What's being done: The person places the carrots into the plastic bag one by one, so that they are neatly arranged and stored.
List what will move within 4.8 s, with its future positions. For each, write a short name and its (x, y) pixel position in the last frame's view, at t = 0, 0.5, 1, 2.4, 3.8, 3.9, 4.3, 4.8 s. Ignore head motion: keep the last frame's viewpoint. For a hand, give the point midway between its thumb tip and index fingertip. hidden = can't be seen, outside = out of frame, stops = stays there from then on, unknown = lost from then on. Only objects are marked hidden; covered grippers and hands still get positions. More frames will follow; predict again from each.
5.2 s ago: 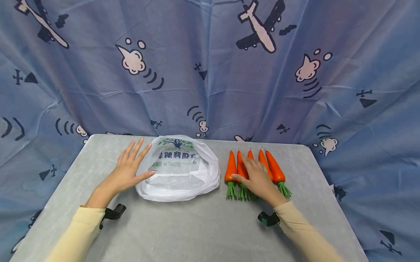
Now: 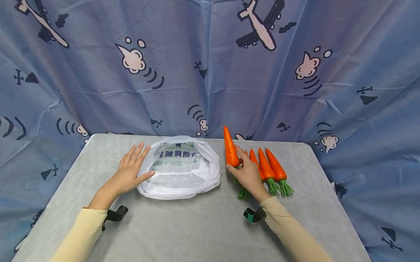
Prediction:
orange carrot with green top: (231, 154) (227, 154) (219, 155) (189, 167) (171, 168) (170, 168) (164, 167) (162, 166)
right hand: (238, 155) (233, 156) (225, 157) (197, 168) (178, 168) (176, 168) (171, 166) (169, 165)

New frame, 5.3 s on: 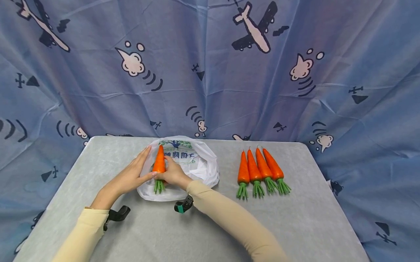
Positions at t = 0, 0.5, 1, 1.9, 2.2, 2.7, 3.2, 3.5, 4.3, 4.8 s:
right hand: (166, 165) (165, 165) (165, 165) (164, 165) (164, 165) (164, 166) (165, 166) (168, 165) (184, 160) (204, 162)

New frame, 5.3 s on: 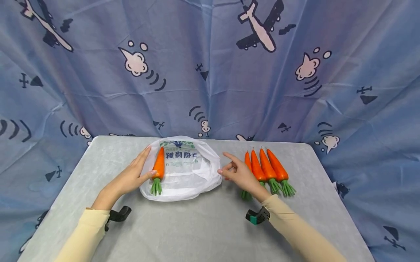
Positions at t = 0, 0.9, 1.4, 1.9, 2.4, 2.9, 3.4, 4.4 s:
orange carrot with green top: (248, 167) (248, 167) (248, 167) (247, 174) (247, 174) (244, 173) (243, 172) (240, 172)
right hand: (228, 162) (249, 159) (254, 160) (255, 162) (256, 164) (255, 165) (251, 166) (247, 167)

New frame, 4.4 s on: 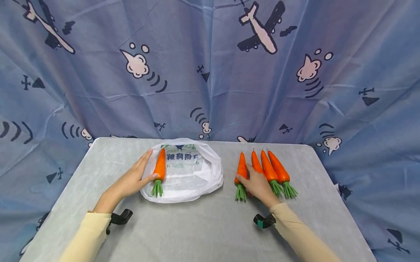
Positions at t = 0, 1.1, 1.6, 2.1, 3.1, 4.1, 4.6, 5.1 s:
orange carrot with green top: (241, 174) (241, 174) (241, 173) (239, 169) (224, 166) (199, 168) (191, 171) (184, 176)
right hand: (249, 169) (248, 169) (248, 167) (247, 164) (232, 161) (205, 162) (197, 166) (190, 169)

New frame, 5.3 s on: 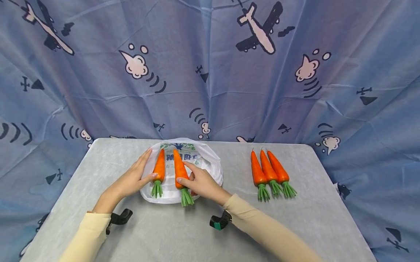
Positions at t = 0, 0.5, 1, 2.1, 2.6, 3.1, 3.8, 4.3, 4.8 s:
orange carrot with green top: (181, 175) (176, 174) (174, 173) (171, 171) stops
right hand: (187, 170) (183, 167) (180, 166) stops

